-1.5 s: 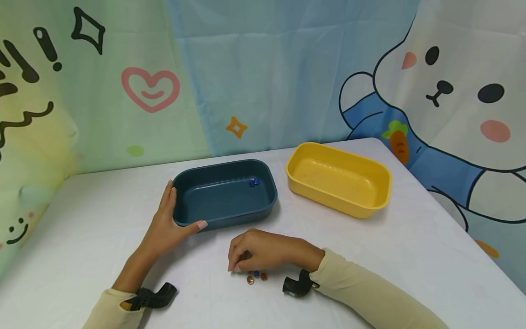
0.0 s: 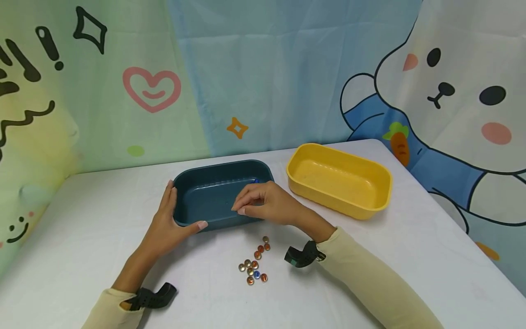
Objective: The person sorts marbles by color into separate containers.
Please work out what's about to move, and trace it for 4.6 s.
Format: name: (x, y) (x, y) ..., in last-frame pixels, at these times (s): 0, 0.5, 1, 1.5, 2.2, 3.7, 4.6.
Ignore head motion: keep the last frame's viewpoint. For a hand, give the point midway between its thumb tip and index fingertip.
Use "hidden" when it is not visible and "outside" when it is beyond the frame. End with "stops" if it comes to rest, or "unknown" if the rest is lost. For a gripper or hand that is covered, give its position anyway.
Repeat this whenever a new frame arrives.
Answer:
blue glass marble: hidden hidden hidden hidden (244, 170) (262, 195) (262, 195)
right hand: (244, 209) (246, 194) (244, 183) (244, 174) (248, 169) (249, 170) (249, 177)

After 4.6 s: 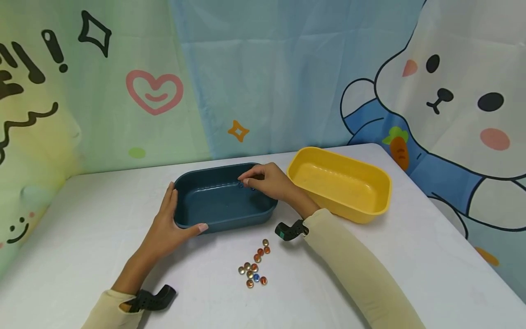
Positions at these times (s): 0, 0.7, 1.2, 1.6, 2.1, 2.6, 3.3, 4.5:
right hand: (250, 180) (254, 199) (256, 226) (261, 259) (263, 264) (262, 268) (260, 278) (262, 256)

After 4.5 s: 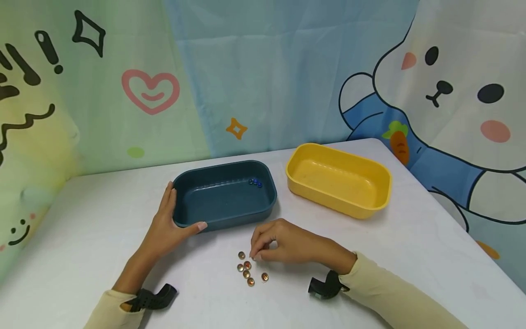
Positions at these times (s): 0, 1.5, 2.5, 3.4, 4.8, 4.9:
right hand: (262, 254) (255, 191) (251, 168) (249, 162) (256, 177) (259, 179)

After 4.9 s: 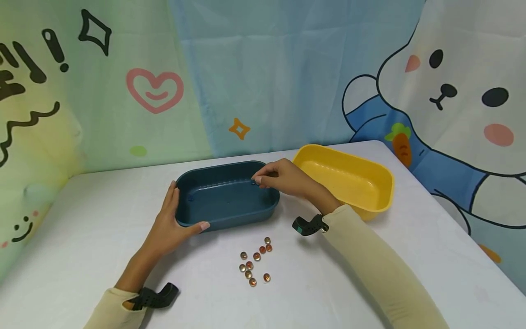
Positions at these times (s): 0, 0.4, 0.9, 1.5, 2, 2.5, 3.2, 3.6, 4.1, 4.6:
yellow plastic tray: (342, 182) (342, 182) (342, 182) (342, 182) (340, 182) (340, 183) (338, 185) (336, 187) (335, 194) (334, 195)
right hand: (262, 180) (277, 188) (317, 185) (382, 173) (377, 182) (373, 185) (373, 185) (372, 187) (374, 193) (374, 194)

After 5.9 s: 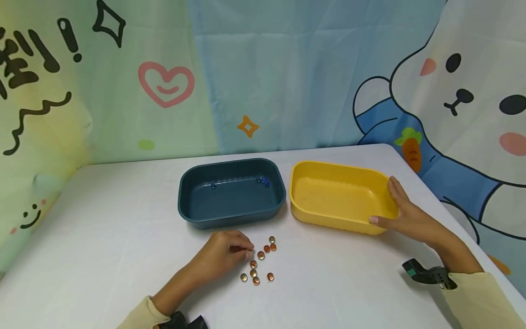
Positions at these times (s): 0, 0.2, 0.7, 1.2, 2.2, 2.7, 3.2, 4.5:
amber glass marble: (251, 251) (254, 250) hidden hidden hidden hidden (318, 197) (318, 197)
left hand: (259, 249) (261, 248) (276, 242) (290, 211) (309, 186) (309, 180) (310, 181) (284, 222)

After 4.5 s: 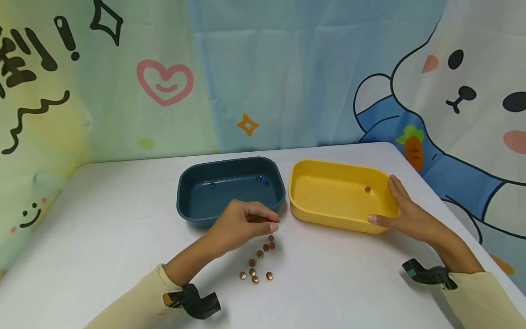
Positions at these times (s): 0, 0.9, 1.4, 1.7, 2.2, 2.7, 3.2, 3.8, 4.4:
amber glass marble: (242, 275) (242, 275) (242, 275) (242, 275) (246, 274) (246, 266) (262, 249) (281, 227) (287, 205)
left hand: (283, 222) (247, 262) (248, 267) (252, 270) (254, 272) (254, 265) (273, 247) (286, 225) (293, 203)

